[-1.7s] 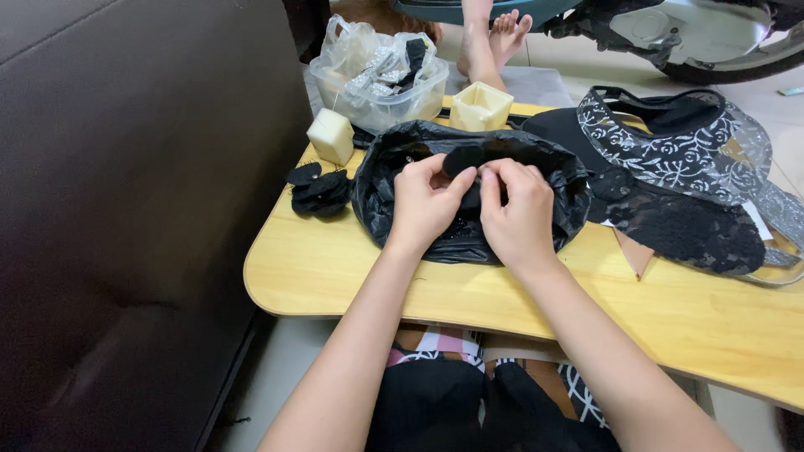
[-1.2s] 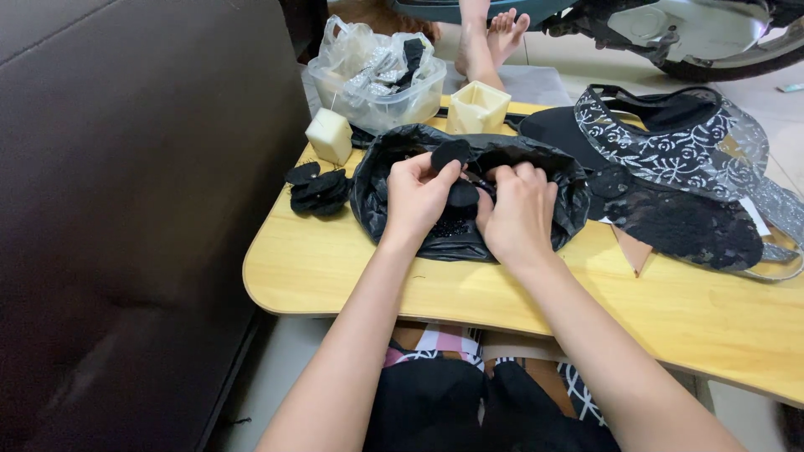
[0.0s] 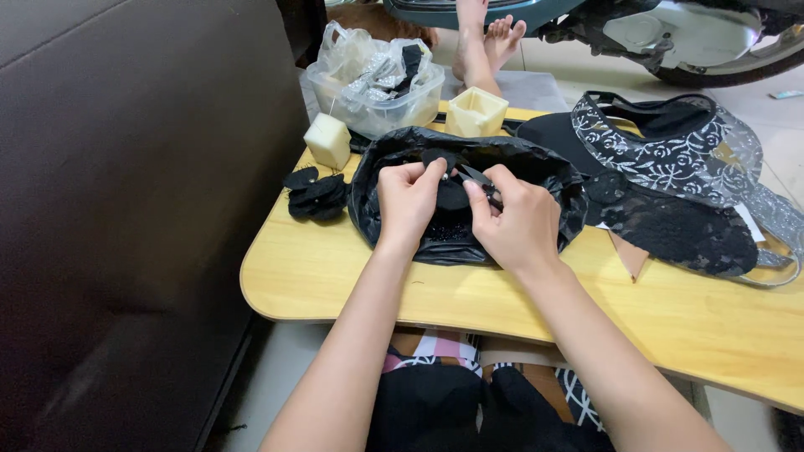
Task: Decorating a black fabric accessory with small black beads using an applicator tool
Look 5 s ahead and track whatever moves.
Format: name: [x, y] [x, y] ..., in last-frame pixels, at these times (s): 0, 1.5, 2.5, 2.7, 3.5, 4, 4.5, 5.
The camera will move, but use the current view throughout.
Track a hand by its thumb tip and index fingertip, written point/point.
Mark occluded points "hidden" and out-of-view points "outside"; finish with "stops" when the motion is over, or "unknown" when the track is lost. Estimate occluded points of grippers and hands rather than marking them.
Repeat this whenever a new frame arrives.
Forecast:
black fabric flower with rhinestone: [447, 173] [450, 182] [455, 178] [464, 184] [477, 191] [479, 183] [488, 180] [304, 176]
small metal thread snips: [479, 181] [461, 186] hidden hidden hidden hidden [481, 198] [481, 198]
left hand: [438, 164]/[448, 178] [438, 167]/[443, 195] [439, 158]/[450, 182] [459, 153]/[468, 182] [473, 169]/[472, 192] [459, 176]/[464, 192] [476, 167]/[474, 179] [285, 166]/[280, 179]
right hand: [472, 186]/[479, 186] [465, 191]/[476, 194] [476, 178]/[493, 190] [470, 169]/[478, 183] [493, 161]/[480, 169] [466, 167]/[477, 165] [526, 151]/[512, 167] [496, 167]/[498, 174]

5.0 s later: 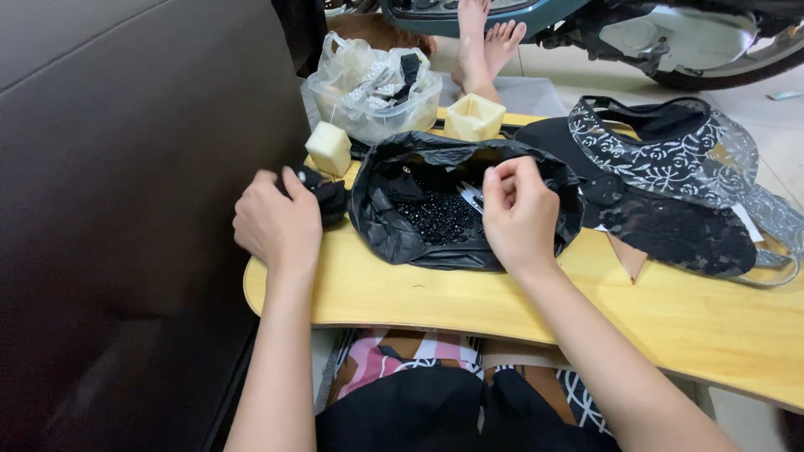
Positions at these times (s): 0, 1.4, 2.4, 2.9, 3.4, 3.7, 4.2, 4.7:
left hand: [286, 174]/[281, 187] [469, 164]/[459, 182] [450, 167]/[445, 189] [457, 163]/[451, 184] [473, 182]/[465, 199] [467, 170]/[458, 189] [444, 156]/[450, 164] [460, 161]/[460, 170]
right hand: [494, 172]/[496, 179] [472, 159]/[474, 165] [503, 160]/[505, 173] [480, 169]/[478, 191] [483, 162]/[472, 181] [476, 166]/[468, 179] [503, 156]/[495, 168] [519, 154]/[509, 162]

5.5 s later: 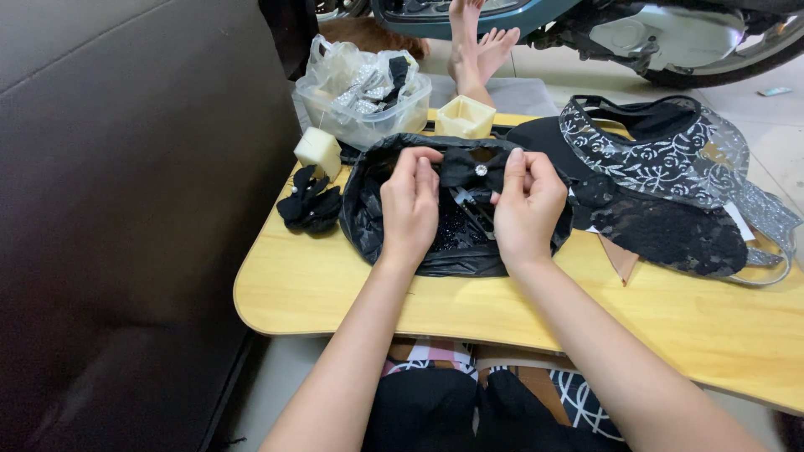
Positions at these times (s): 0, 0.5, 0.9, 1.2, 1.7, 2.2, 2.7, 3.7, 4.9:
black fabric flower with rhinestone: [480, 169] [462, 160] [308, 183] [313, 187] stops
black fabric flower with rhinestone: hidden hidden [390, 192] [413, 207] [438, 188] [448, 175] [436, 188] [439, 194] [432, 193]
left hand: [421, 161]/[442, 159] [427, 148]/[432, 151] [277, 170]/[267, 174] [290, 190]/[272, 193] [432, 172]/[425, 192] [449, 171]/[438, 168] [440, 176]/[443, 172] [458, 179]/[455, 177] [436, 189]/[423, 172]
right hand: [519, 154]/[503, 164] [515, 147]/[494, 166] [478, 164]/[468, 182] [405, 213]/[400, 192] [446, 178]/[437, 175] [496, 163]/[477, 152] [454, 164]/[468, 176] [464, 166]/[461, 177] [457, 172]/[461, 175]

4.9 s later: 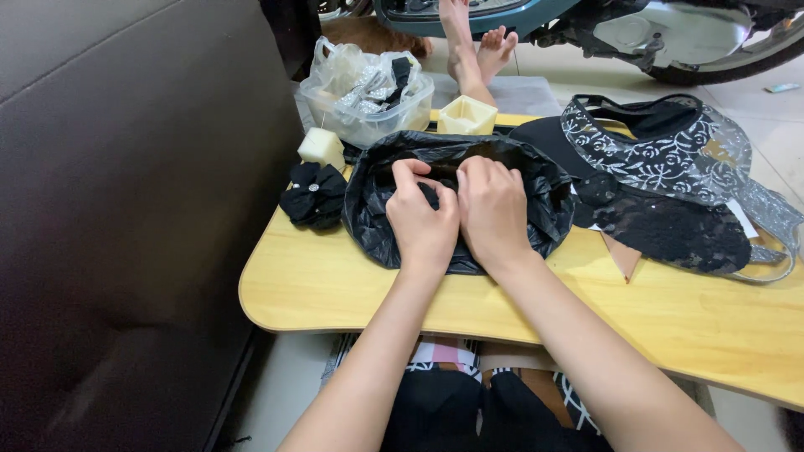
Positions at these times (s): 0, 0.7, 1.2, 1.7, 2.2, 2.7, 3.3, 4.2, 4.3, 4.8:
black fabric flower with rhinestone: [433, 192] [426, 191] [431, 192] [430, 191] [421, 195] [423, 194] [430, 195] [433, 186] [455, 188] [443, 186]
small metal thread snips: [463, 210] [463, 210] [459, 202] [455, 195] [452, 189] [456, 187] [449, 190] hidden hidden hidden
left hand: [437, 188]/[425, 171] [420, 183]/[425, 171] [424, 184]/[420, 174] [420, 178]/[420, 179] [426, 177]/[430, 180] [427, 178]/[430, 178] [435, 186]/[437, 184] [424, 178]/[428, 176] [432, 171]/[443, 173] [425, 174]/[432, 171]
right hand: [458, 171]/[462, 174] [483, 173]/[482, 180] [460, 200]/[467, 201] [469, 195]/[472, 194] [443, 190]/[451, 183] [448, 188]/[457, 183] [448, 199]/[460, 194] [459, 172]/[474, 176] [442, 169]/[443, 176] [441, 169]/[450, 177]

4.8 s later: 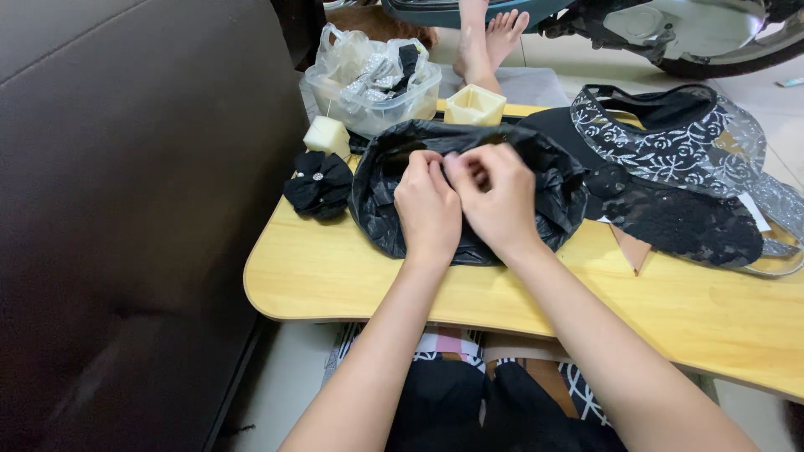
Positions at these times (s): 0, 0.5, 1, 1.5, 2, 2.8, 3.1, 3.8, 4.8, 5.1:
left hand: [431, 164]/[439, 161] [429, 164]/[436, 153] [433, 166]/[436, 159] [446, 159]/[451, 159] [464, 174]/[461, 173] [437, 166]/[440, 166] [440, 165]/[443, 168] [442, 168]/[447, 167] [451, 171]/[454, 171] [447, 174]/[450, 173]
right hand: [448, 158]/[457, 167] [446, 169]/[449, 168] [465, 156]/[469, 168] [484, 148]/[485, 162] [475, 151]/[473, 162] [451, 171]/[450, 163] [459, 168]/[458, 170] [446, 169]/[454, 173] [464, 178]/[464, 175] [470, 182]/[471, 178]

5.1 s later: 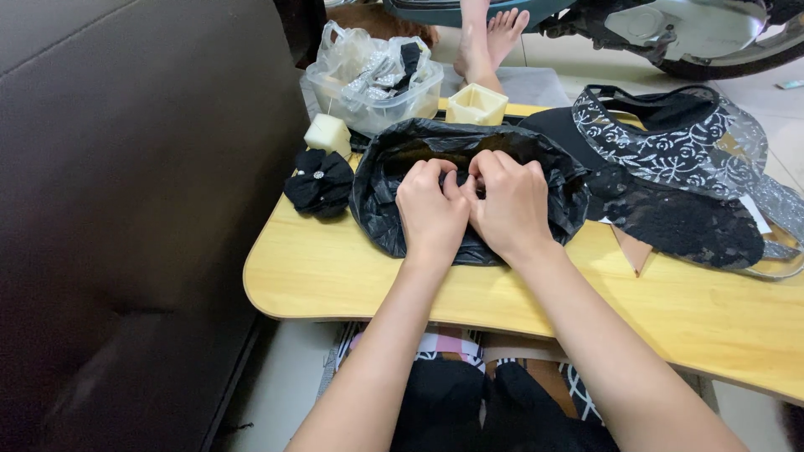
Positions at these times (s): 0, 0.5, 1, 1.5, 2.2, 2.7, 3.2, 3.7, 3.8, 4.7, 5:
black fabric flower with rhinestone: [454, 181] [458, 184] [447, 184] [436, 179] [440, 176] [446, 179] [450, 183] [455, 181] [457, 180] [466, 175] [467, 172]
small metal thread snips: hidden hidden hidden [471, 191] [486, 165] [483, 171] [484, 174] [484, 174] [480, 175] hidden hidden
left hand: [449, 173]/[452, 172] [468, 175]/[470, 172] [456, 169]/[461, 166] [439, 164]/[444, 166] [448, 162]/[455, 163] [448, 166]/[451, 165] [450, 167]/[452, 167] [462, 173]/[460, 180] [460, 174]/[458, 179] [451, 157]/[451, 164] [439, 154]/[444, 155]
right hand: [472, 181]/[473, 177] [478, 164]/[476, 164] [475, 185]/[493, 181] [477, 198]/[481, 189] [475, 168]/[475, 172] [473, 171]/[471, 179] [475, 177]/[473, 185] [474, 175]/[480, 182] [474, 173]/[479, 183] [474, 159]/[469, 169] [461, 166]/[462, 167]

